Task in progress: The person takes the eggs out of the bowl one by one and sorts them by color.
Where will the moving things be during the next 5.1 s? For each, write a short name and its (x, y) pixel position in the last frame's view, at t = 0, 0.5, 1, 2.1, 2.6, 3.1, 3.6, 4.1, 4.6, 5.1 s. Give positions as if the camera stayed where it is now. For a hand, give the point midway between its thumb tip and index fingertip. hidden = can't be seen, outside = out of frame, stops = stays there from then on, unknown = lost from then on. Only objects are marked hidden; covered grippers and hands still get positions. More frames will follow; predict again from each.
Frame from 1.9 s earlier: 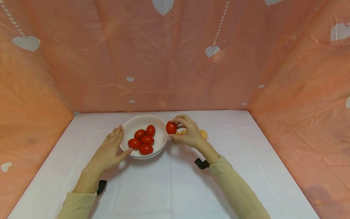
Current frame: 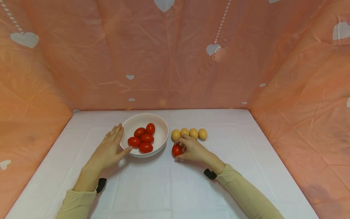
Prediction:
red egg: (150, 128) (150, 128) (150, 128) (150, 129) (151, 130) (152, 130) (151, 130) (159, 124) (175, 127) (186, 140)
right hand: (173, 153) (172, 142) (155, 131) (147, 131) (148, 133) (148, 132) (148, 132) (156, 126) (173, 129) (184, 140)

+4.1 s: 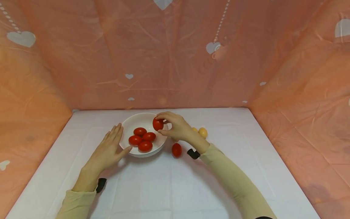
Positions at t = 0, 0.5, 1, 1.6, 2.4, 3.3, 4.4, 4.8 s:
red egg: (158, 124) (175, 127) (186, 139) (187, 148) stops
right hand: (155, 126) (173, 128) (184, 139) (185, 149) (184, 151) (168, 132) (147, 138) (147, 140)

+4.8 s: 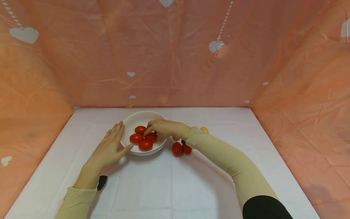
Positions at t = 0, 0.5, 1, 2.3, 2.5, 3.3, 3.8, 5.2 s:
red egg: (151, 137) (152, 137) (152, 134) (180, 127) (187, 129) (198, 143) (198, 148) (197, 149)
right hand: (149, 138) (150, 138) (150, 135) (177, 129) (183, 131) (195, 144) (194, 149) (191, 136)

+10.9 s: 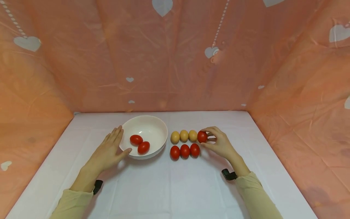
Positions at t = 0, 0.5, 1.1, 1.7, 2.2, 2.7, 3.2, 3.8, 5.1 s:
red egg: (202, 137) (207, 146) (204, 149) stops
right hand: (199, 138) (203, 147) (201, 151) (201, 151) (202, 148) (194, 131) (170, 125) (144, 132) (130, 141)

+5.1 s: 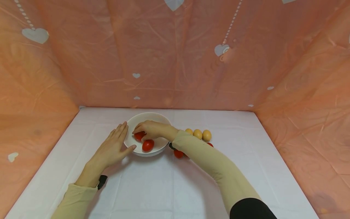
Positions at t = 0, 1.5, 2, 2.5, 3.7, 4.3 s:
red egg: (140, 136) (148, 132) (164, 132) (180, 132) (220, 140) (220, 148)
right hand: (135, 138) (144, 133) (160, 132) (177, 133) (217, 140) (217, 147)

